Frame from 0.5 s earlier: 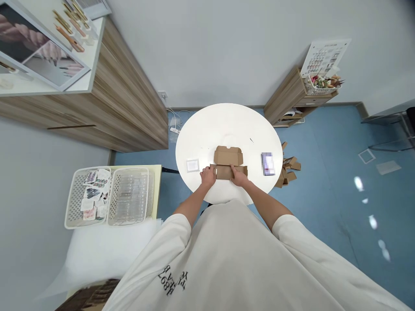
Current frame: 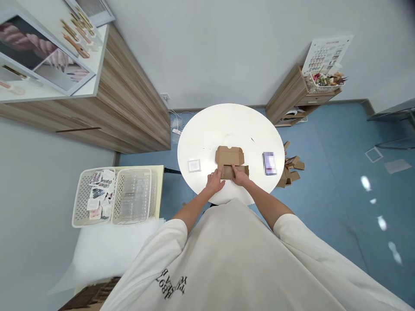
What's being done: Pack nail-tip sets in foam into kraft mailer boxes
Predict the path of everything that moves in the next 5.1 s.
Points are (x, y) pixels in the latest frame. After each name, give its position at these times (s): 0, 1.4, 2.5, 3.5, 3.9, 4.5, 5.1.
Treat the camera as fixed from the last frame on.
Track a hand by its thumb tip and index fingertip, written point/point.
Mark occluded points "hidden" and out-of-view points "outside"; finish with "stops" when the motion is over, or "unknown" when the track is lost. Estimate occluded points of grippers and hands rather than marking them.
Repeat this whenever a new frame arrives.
white packaged nail-tip set: (194, 165) (194, 165) (194, 165) (194, 165) (194, 165) (195, 165) (221, 165)
left hand: (223, 180)/(223, 168) (219, 179)/(225, 168) (218, 180)/(225, 167) (218, 180)/(224, 169) (202, 168)/(200, 162) (194, 168)/(189, 168) (218, 169)/(216, 165)
right hand: (233, 179)/(233, 163) (233, 178)/(233, 163) (237, 176)/(238, 173) (235, 178)/(233, 165) (236, 177)/(233, 164) (236, 178)/(232, 163) (236, 178)/(235, 161)

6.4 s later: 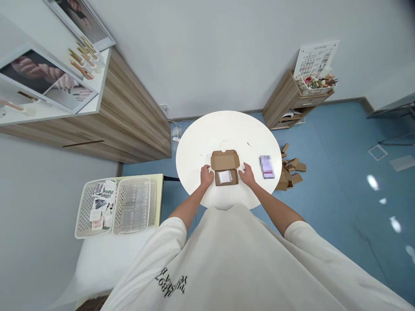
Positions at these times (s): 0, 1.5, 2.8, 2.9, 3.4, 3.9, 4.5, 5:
left hand: (210, 172)/(211, 167) (215, 171)/(216, 171) (214, 173)/(214, 166) (214, 173)/(214, 167) (213, 173)/(215, 168) (213, 173)/(216, 169) (213, 176)/(215, 166) (213, 184)/(214, 168)
right hand: (240, 171)/(243, 161) (235, 169)/(233, 169) (237, 174)/(235, 166) (237, 173)/(235, 166) (237, 173)/(235, 165) (237, 173)/(234, 165) (236, 176)/(235, 164) (234, 184)/(235, 168)

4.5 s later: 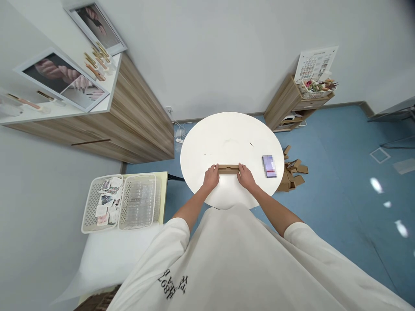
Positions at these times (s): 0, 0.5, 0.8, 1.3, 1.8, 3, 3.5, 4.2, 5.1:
kraft mailer box: (228, 169) (228, 170) (228, 170) (229, 175) (228, 179) (251, 174) (297, 174) (319, 175) hidden
left hand: (217, 174)/(219, 164) (217, 182)/(218, 167) (218, 176)/(214, 162) (219, 181)/(219, 172) (216, 193)/(217, 186) (240, 184)/(240, 176) (288, 185)/(287, 177) (310, 185)/(306, 175) (295, 185)/(289, 174)
right hand: (239, 174)/(239, 163) (238, 182)/(238, 167) (238, 173)/(242, 163) (239, 176)/(239, 172) (242, 187)/(239, 183) (260, 184)/(260, 177) (308, 183)/(305, 179) (330, 186)/(326, 182) (309, 182)/(304, 177)

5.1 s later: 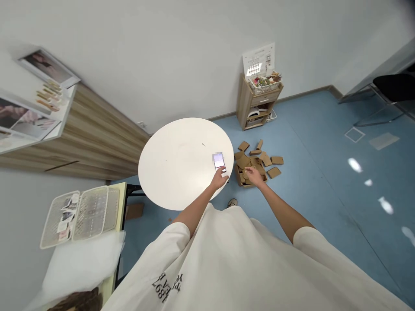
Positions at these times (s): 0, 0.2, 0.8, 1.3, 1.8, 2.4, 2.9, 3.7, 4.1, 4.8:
clear hinged plastic case: hidden hidden hidden hidden hidden hidden hidden (99, 190) (134, 180) (179, 179)
left hand: (229, 176)/(226, 167) (218, 178)/(214, 168) (167, 202)/(165, 193) (142, 209)/(142, 202) (121, 211)/(122, 205) (97, 207)/(98, 199) (97, 208)/(101, 199) (95, 196)/(93, 189) (130, 183)/(133, 180) (175, 184)/(178, 178)
right hand: (245, 172)/(244, 168) (235, 170)/(233, 168) (182, 192)/(182, 188) (156, 193)/(156, 191) (135, 196)/(134, 195) (102, 196)/(105, 193) (102, 196)/(106, 193) (103, 188)/(108, 186) (138, 178)/(139, 176) (183, 178)/(181, 176)

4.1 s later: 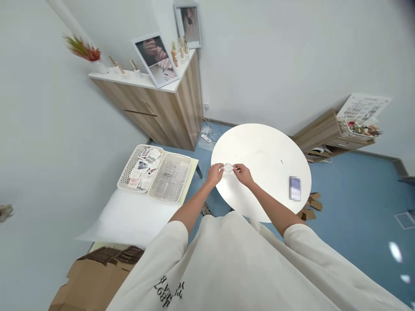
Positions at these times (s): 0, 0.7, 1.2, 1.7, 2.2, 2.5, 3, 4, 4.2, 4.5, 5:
clear hinged plastic case: (228, 168) (256, 185) (255, 185) stops
left hand: (223, 169)/(225, 166) (253, 189)/(255, 183) (255, 196)/(257, 192) (255, 200)/(257, 194) (251, 192)/(254, 184) (249, 193)/(251, 186) (251, 192)/(253, 185) (253, 180)/(253, 179) (253, 180)/(253, 178) (253, 180)/(253, 178) (249, 186)/(248, 179)
right hand: (234, 169)/(233, 167) (264, 187)/(259, 183) (264, 194)/(260, 187) (262, 192)/(256, 183) (258, 198)/(257, 187) (260, 199)/(258, 189) (259, 195)/(258, 188) (262, 183)/(258, 185) (262, 185)/(259, 185) (264, 187)/(258, 185) (264, 184)/(260, 181)

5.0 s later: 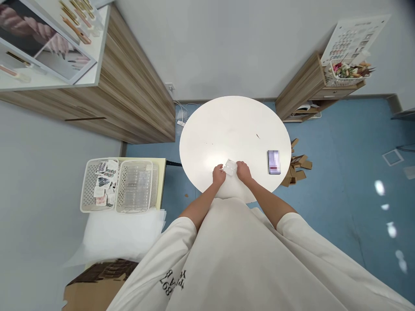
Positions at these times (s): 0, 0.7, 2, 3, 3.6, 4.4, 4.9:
card of dark nail tips: hidden hidden hidden hidden hidden (95, 190) (125, 173)
left hand: (224, 173)/(223, 165) (225, 178)/(225, 171) (187, 186)/(186, 181) (104, 190)/(101, 187) (108, 184)/(100, 184) (93, 191)/(88, 189) (118, 176)/(114, 171)
right hand: (239, 168)/(235, 165) (235, 174)/(232, 169) (209, 175)/(204, 172) (128, 193)/(124, 192) (125, 190)/(122, 189) (124, 192)/(122, 192) (139, 179)/(137, 174)

